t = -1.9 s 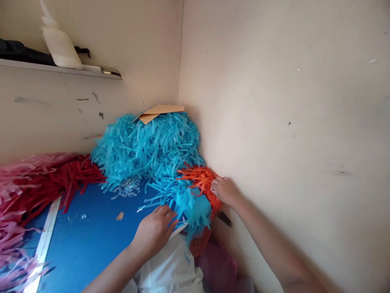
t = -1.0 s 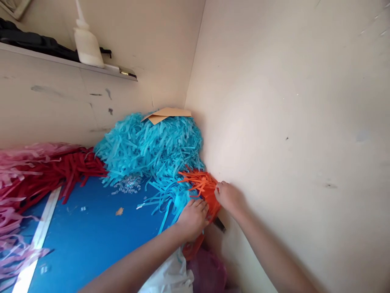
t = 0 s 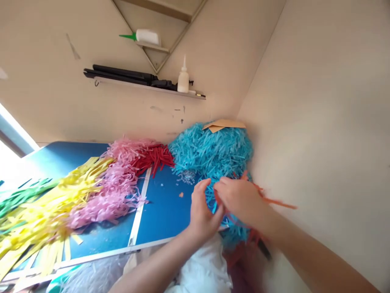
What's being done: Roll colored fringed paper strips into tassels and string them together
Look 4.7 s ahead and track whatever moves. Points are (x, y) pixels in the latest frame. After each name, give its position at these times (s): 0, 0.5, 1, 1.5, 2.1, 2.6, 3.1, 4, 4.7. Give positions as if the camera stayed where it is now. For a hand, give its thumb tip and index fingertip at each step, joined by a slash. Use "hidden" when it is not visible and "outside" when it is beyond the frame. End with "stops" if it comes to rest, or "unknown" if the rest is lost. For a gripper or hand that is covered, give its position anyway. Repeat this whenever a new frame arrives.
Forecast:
orange fringed paper strip: (253, 189) (149, 219) (130, 210) (148, 226) (170, 218) (172, 224) (170, 220) (172, 218) (170, 215)
left hand: (218, 204)/(210, 186) (137, 211)/(139, 192) (99, 220)/(114, 208) (131, 243)/(147, 230) (159, 238)/(170, 230) (161, 233)/(166, 232) (158, 220)/(158, 222) (158, 214)/(156, 217) (155, 218)/(161, 217)
right hand: (221, 193)/(217, 194) (150, 200)/(152, 201) (110, 234)/(106, 213) unknown

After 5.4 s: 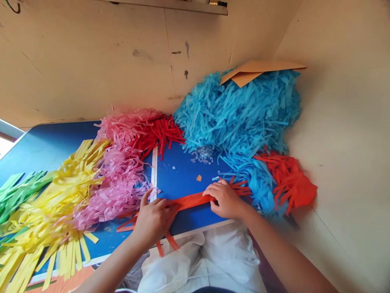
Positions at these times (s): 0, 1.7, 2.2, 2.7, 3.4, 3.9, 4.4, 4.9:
left hand: (176, 207)/(179, 210) (175, 208)/(178, 213) (174, 209)/(177, 215) (172, 206)/(173, 211) (174, 204)/(169, 214) (180, 211)/(183, 210) (177, 206)/(179, 206) (172, 203)/(174, 205)
right hand: (213, 201)/(204, 198) (214, 199)/(209, 201) (200, 206)/(199, 209) (201, 201)/(203, 206) (200, 197)/(205, 201) (199, 208)/(195, 206) (195, 207)/(197, 203) (201, 197)/(203, 198)

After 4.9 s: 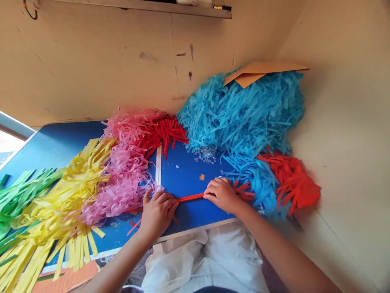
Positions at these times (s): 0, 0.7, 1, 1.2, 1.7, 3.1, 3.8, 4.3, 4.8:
orange fringed paper strip: (191, 198) (193, 197) (190, 197) (189, 197) (188, 197) (189, 197) (204, 277) (199, 274) (195, 264)
left hand: (177, 200)/(178, 203) (180, 199)/(184, 199) (183, 199)/(187, 202) (186, 201)/(190, 200) (184, 198)/(188, 200) (188, 199)/(189, 204) (190, 268)/(202, 265) (199, 250)/(205, 249) (197, 248)/(200, 249)
right hand: (204, 196)/(206, 197) (205, 191)/(206, 190) (195, 195)/(197, 201) (194, 195)/(196, 196) (193, 195)/(195, 195) (195, 198)/(196, 202) (199, 265)/(202, 266) (204, 246)/(204, 244) (207, 230)/(206, 234)

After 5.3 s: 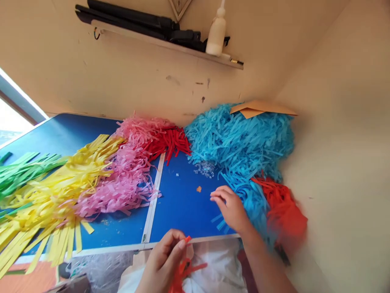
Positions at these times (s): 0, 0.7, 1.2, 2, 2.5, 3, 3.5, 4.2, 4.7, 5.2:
orange fringed paper strip: (182, 269) (196, 253) (191, 271) (192, 269) (177, 282) (192, 274) outside (205, 288) outside outside
white string: hidden outside outside outside outside outside outside (235, 269) (206, 263) (206, 269)
left hand: (188, 237)/(188, 248) (198, 255)/(199, 260) (201, 264)/(199, 266) (197, 260)/(200, 265) (186, 267)/(185, 268) (216, 282)/(213, 291) (236, 283)/(228, 290) (215, 268)/(211, 265) (205, 260)/(200, 258) (206, 266)/(201, 264)
right hand: (213, 197)/(207, 199) (203, 252)/(203, 254) (203, 261)/(204, 267) (202, 260)/(201, 265) (234, 281)/(230, 274) outside outside (258, 275)/(255, 291) (211, 264)/(214, 285) (210, 270)/(210, 290)

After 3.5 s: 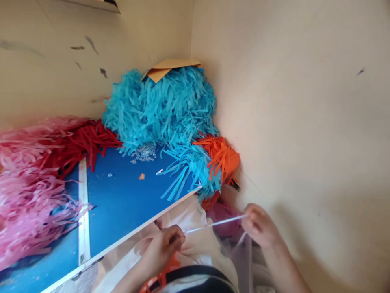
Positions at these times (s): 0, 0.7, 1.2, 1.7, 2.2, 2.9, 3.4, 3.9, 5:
orange fringed paper strip: (165, 270) (157, 259) (158, 266) (158, 272) (163, 267) (166, 249) (155, 247) (140, 245) (148, 249)
white string: (214, 224) (175, 230) (151, 241) (153, 246) (150, 239) (158, 188) stops
left hand: (187, 236)/(183, 244) (156, 241)/(158, 239) (144, 242)/(145, 241) (145, 246)/(147, 245) (154, 249)/(151, 253) (162, 241)/(167, 244) unknown
right hand: (243, 216)/(241, 219) (191, 223)/(193, 234) (154, 239)/(161, 253) (154, 245)/(158, 259) (156, 244)/(154, 253) (181, 150)/(180, 153) (221, 158)/(224, 161) (212, 163)/(210, 164) (211, 169)/(207, 170)

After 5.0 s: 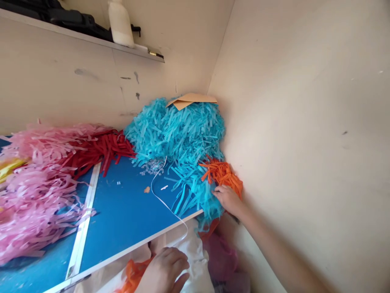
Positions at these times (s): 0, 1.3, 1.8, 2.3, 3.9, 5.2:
blue fringed paper strip: (206, 198) (212, 146) (73, 205) outside (71, 237) (122, 215)
left hand: (187, 270)/(190, 268) (195, 178)/(193, 174) (85, 190)/(95, 171) outside (8, 283)/(33, 241) (141, 254)/(156, 243)
right hand: (215, 193)/(211, 194) (230, 127)/(225, 128) (122, 162)/(116, 154) unknown

